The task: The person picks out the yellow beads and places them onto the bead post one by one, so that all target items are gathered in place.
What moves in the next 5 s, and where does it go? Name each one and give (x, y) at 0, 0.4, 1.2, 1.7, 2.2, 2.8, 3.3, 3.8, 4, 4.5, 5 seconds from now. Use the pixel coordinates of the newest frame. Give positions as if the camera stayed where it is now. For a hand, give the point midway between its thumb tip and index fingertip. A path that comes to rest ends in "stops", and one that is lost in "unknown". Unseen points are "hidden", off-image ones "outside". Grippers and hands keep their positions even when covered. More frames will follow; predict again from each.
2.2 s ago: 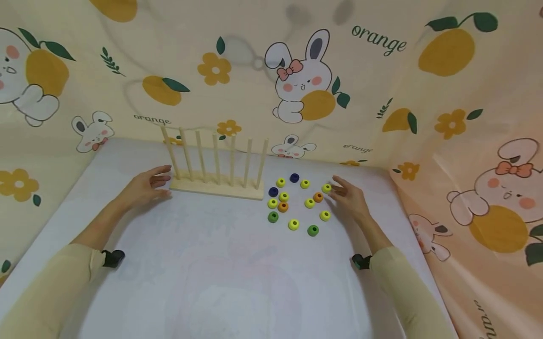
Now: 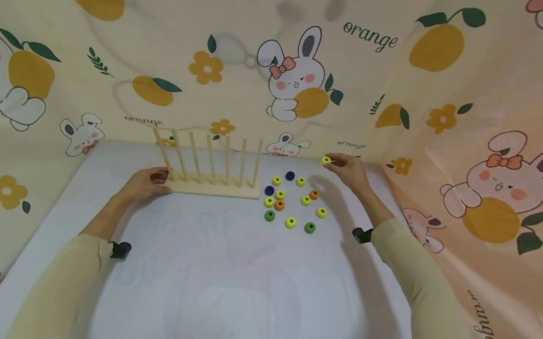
yellow bead: (326, 160) (318, 149) (290, 135) (269, 124) (245, 118) (220, 113) (193, 114) (168, 116) (162, 119) (155, 124) (155, 129)
right hand: (329, 161) (322, 151) (295, 136) (274, 126) (249, 120) (225, 115) (198, 115) (174, 117) (169, 121) (162, 126) (163, 130)

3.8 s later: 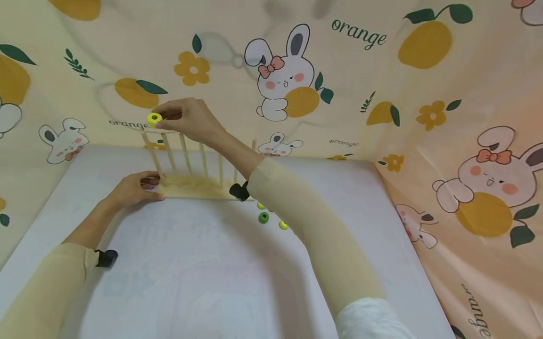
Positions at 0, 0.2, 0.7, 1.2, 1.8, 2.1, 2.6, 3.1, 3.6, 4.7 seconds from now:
yellow bead: (154, 119) (148, 122) (141, 127) (141, 132) (165, 184) stops
right hand: (160, 120) (154, 124) (147, 129) (149, 134) (153, 124) (160, 114) (186, 105) (222, 106) (253, 115) (303, 162)

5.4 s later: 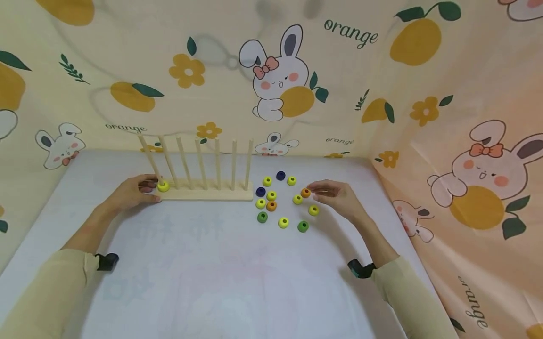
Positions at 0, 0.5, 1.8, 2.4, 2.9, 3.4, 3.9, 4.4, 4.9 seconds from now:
yellow bead: (313, 210) (313, 210) (313, 208) (314, 203) (313, 186) (307, 171) (296, 155) (281, 139) (258, 127)
right hand: (316, 192) (320, 207) (316, 208) (318, 202) (317, 186) (310, 172) (299, 155) (284, 139) (260, 128)

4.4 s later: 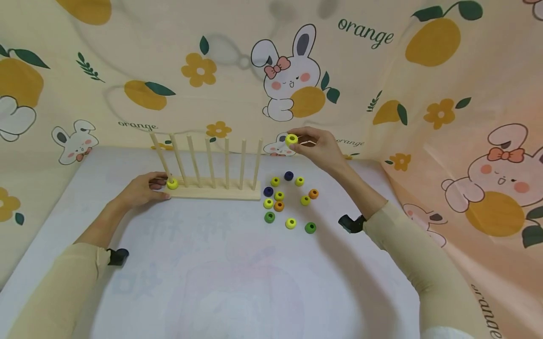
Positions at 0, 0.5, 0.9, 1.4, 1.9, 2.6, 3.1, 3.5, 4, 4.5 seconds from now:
yellow bead: (292, 139) (267, 127) (243, 121) (220, 116) (199, 114) (172, 115) (154, 123) (148, 128) (151, 134) (151, 136)
right hand: (293, 140) (270, 128) (247, 122) (223, 118) (203, 116) (178, 117) (160, 126) (155, 130) (157, 136) (158, 138)

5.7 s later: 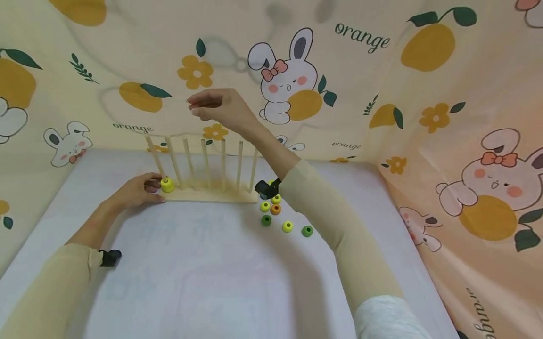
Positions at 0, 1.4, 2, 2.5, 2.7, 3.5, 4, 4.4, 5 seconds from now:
right hand: (197, 108) (277, 134) (295, 154) (308, 173) (309, 182) (312, 202) (308, 203) (303, 204) (304, 204)

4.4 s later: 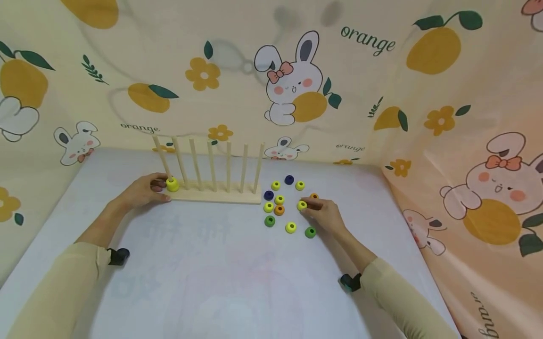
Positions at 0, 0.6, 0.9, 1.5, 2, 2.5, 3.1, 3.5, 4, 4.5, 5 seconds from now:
yellow bead: (302, 205) (303, 206) (304, 203) (306, 181) (300, 160) (289, 142) (263, 125) (242, 122) (216, 119) (190, 116) (171, 119)
right hand: (306, 205) (307, 205) (307, 202) (310, 181) (304, 160) (293, 142) (268, 126) (247, 123) (220, 121) (194, 116) (176, 120)

